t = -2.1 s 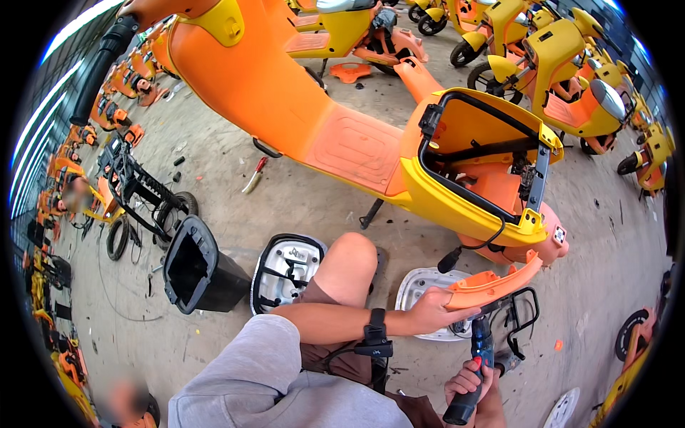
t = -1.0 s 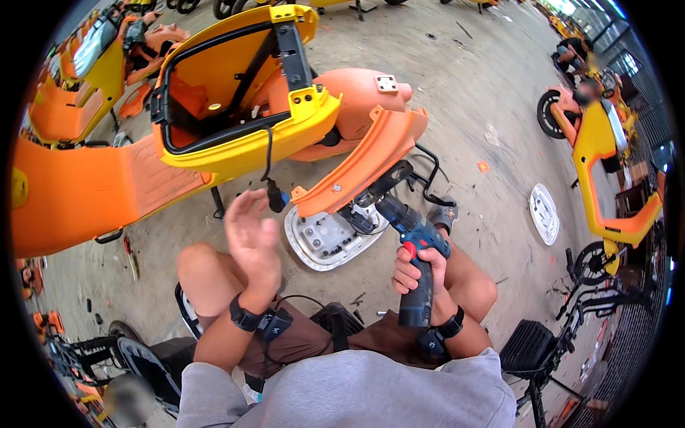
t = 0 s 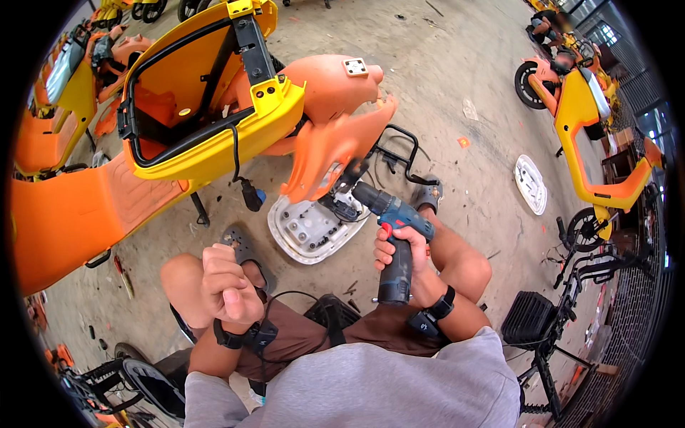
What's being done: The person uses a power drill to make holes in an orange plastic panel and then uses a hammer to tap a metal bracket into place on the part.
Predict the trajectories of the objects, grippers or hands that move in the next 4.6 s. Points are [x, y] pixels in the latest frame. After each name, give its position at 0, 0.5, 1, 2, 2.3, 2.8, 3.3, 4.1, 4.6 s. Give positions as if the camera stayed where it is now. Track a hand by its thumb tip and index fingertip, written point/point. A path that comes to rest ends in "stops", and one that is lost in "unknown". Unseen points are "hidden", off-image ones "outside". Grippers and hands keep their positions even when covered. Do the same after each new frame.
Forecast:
orange plastic panel with metal bracket: [334, 150] [335, 175] [327, 149] [337, 180] [341, 171] [356, 156] [336, 158] [294, 188] [293, 184]
blue cordless drill: [398, 230] [402, 228] [391, 229] [396, 225] [387, 228] [389, 223] [388, 224] [394, 218] [404, 213]
left hand: [236, 290]/[240, 283] [234, 290]/[242, 286] [242, 288]/[251, 291] [216, 296]/[228, 296] [220, 299]/[230, 299] [226, 298]/[237, 300] [241, 282]/[245, 293] [306, 282]/[297, 279] [298, 222]/[298, 228]
right hand: [399, 231]/[386, 236] [402, 226]/[388, 231] [391, 228]/[380, 233] [394, 218]/[385, 222] [386, 222]/[380, 226] [391, 216]/[383, 220] [387, 218]/[380, 222] [389, 216]/[374, 213] [387, 221]/[372, 221]

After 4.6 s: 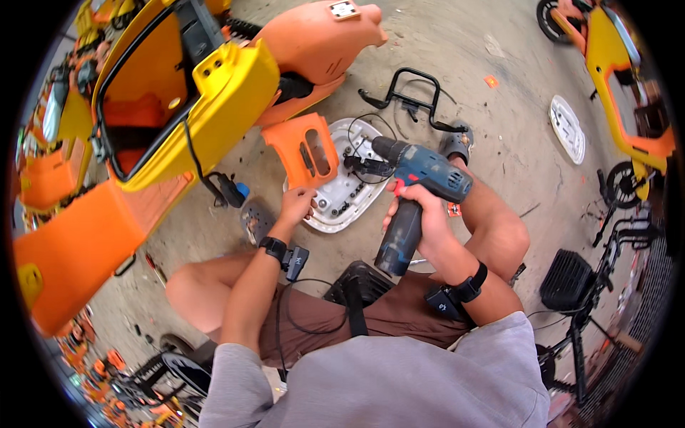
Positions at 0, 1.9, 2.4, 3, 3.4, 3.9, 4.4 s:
orange plastic panel with metal bracket: [302, 151] [325, 144] [325, 148] [328, 163] [355, 190] [349, 193] [288, 207]
blue cordless drill: [417, 187] [401, 239] [396, 235] [389, 238] stops
left hand: [315, 190]/[316, 196] [318, 199]/[316, 204] [305, 204]/[302, 207] [306, 212]/[299, 222] [319, 208]/[314, 225] [298, 190]/[302, 209] [264, 189]/[274, 200]
right hand: [406, 188]/[390, 188] [395, 225]/[394, 237] [399, 218]/[404, 217] [406, 241]/[416, 233] [380, 166]/[368, 169] [364, 131]/[358, 128] [365, 141]/[367, 125]

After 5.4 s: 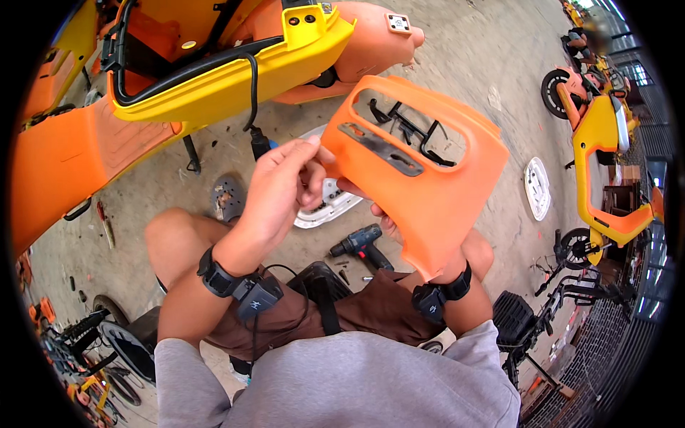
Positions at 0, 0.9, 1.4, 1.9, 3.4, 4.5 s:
orange plastic panel with metal bracket: [417, 166] [420, 170] [336, 138] [310, 175] [347, 179] [361, 120]
red-handled claw hammer: hidden hidden [468, 294] [468, 294] [413, 220] [431, 235]
left hand: [314, 138]/[327, 164] [318, 149]/[327, 168] [314, 187]/[311, 152] [291, 194]/[293, 189] [312, 203]/[311, 191] [291, 157]/[312, 154]
right hand: [402, 186]/[379, 174] [417, 175]/[379, 164] [375, 164]/[388, 142] [508, 215]/[502, 204] [415, 246]/[411, 247] [396, 273]/[369, 257]

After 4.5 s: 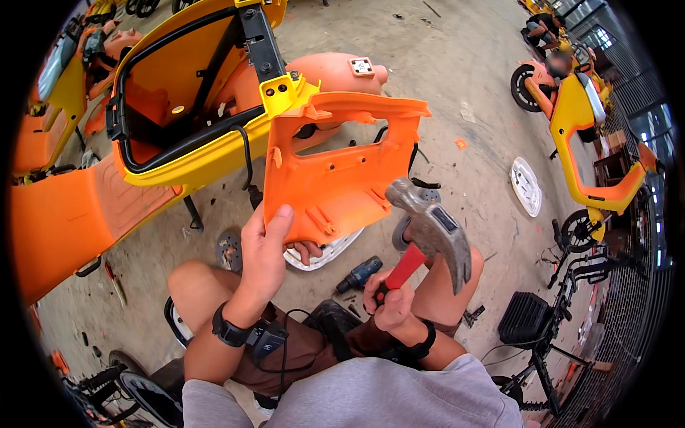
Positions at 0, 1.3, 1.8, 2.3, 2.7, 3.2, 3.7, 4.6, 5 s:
orange plastic panel with metal bracket: [337, 166] [333, 164] [316, 162] [331, 165] [316, 164] [332, 170] [324, 165] [331, 172] [319, 163]
red-handled claw hammer: [415, 251] [356, 226] [387, 236] [391, 249] [369, 232] [447, 264] [393, 251] [402, 234] [390, 232]
left hand: [285, 207]/[302, 202] [275, 215]/[289, 195] [267, 213]/[277, 186] [273, 215]/[284, 192] [267, 213]/[277, 189] [265, 226]/[274, 200] [255, 224]/[261, 198] [257, 228]/[267, 200] [247, 219]/[253, 194]
right hand: [392, 291]/[367, 282] [378, 276]/[359, 283] [392, 287]/[365, 289] [386, 299]/[360, 294] [375, 281]/[358, 286] [411, 309]/[384, 290] [386, 297]/[361, 290] [388, 284]/[367, 277] [370, 282]/[356, 282]

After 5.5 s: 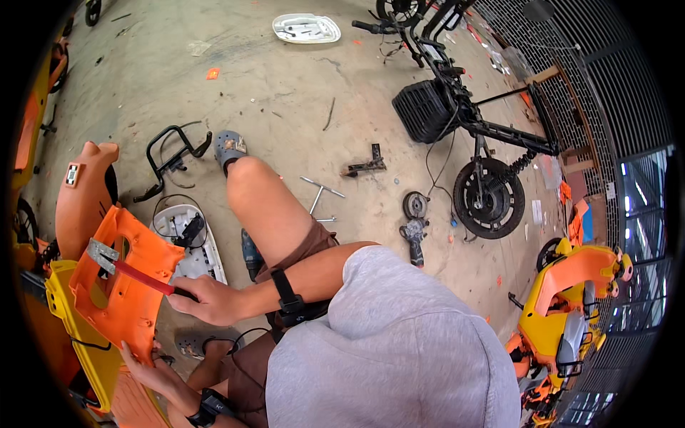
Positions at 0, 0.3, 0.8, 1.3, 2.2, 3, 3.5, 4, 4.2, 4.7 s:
orange plastic panel with metal bracket: [126, 284] [152, 281] [163, 282] [157, 286] [95, 285] [103, 288] [103, 294] [102, 292] [106, 287] [127, 285]
red-handled claw hammer: [137, 274] [140, 283] [141, 305] [140, 294] [147, 287] [164, 261] [164, 286] [172, 287] [186, 280] [202, 293]
left hand: [123, 342]/[126, 332] [134, 328]/[138, 318] [159, 323]/[159, 311] [182, 331]/[169, 314] [140, 334]/[131, 325] [141, 333]/[135, 316] [142, 344]/[139, 326] [141, 346]/[143, 336] [146, 342]/[149, 335] [144, 339]/[120, 322]
right hand: [174, 302]/[178, 298] [173, 305]/[178, 301] [179, 322]/[177, 313] [179, 318]/[181, 311] [180, 310]/[189, 309] [199, 304]/[201, 306] [199, 314]/[205, 317] [203, 318]/[207, 316] [203, 318]/[203, 314] [206, 308]/[209, 311]

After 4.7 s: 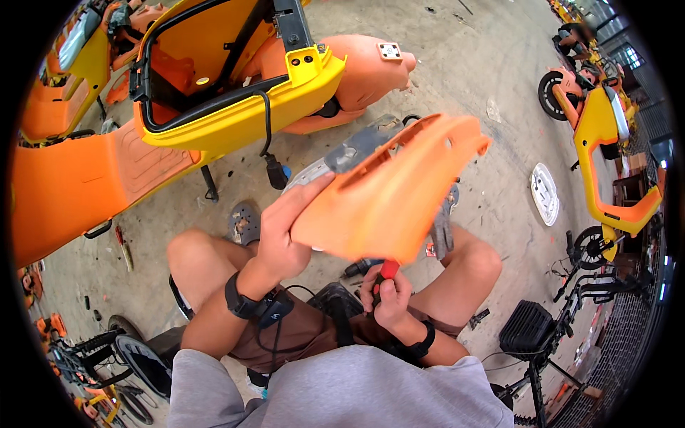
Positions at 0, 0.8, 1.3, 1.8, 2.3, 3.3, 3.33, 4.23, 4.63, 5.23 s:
orange plastic panel with metal bracket: [387, 193] [348, 156] [358, 162] [354, 165] [356, 162] [364, 192] [365, 191] [365, 226] [366, 219] [361, 221]
red-handled claw hammer: [392, 267] [396, 226] [377, 226] [379, 226] [369, 228] [382, 191] [392, 196] [433, 222] [439, 226] [444, 221]
left hand: [317, 217]/[325, 180] [293, 209]/[306, 205] [299, 211]/[313, 210] [300, 212]/[318, 208] [299, 216]/[315, 211] [307, 217]/[286, 177] [309, 220]/[284, 178] [316, 226]/[315, 197] [308, 256]/[308, 193] [321, 234]/[325, 204]
right hand: [385, 280]/[366, 275] [382, 275]/[364, 271] [367, 274]/[357, 271] [377, 273]/[359, 266] [371, 274]/[353, 269] [375, 264]/[378, 252] [381, 258]/[381, 247] [426, 233]/[418, 230] [427, 236]/[419, 232] [417, 250]/[416, 233]

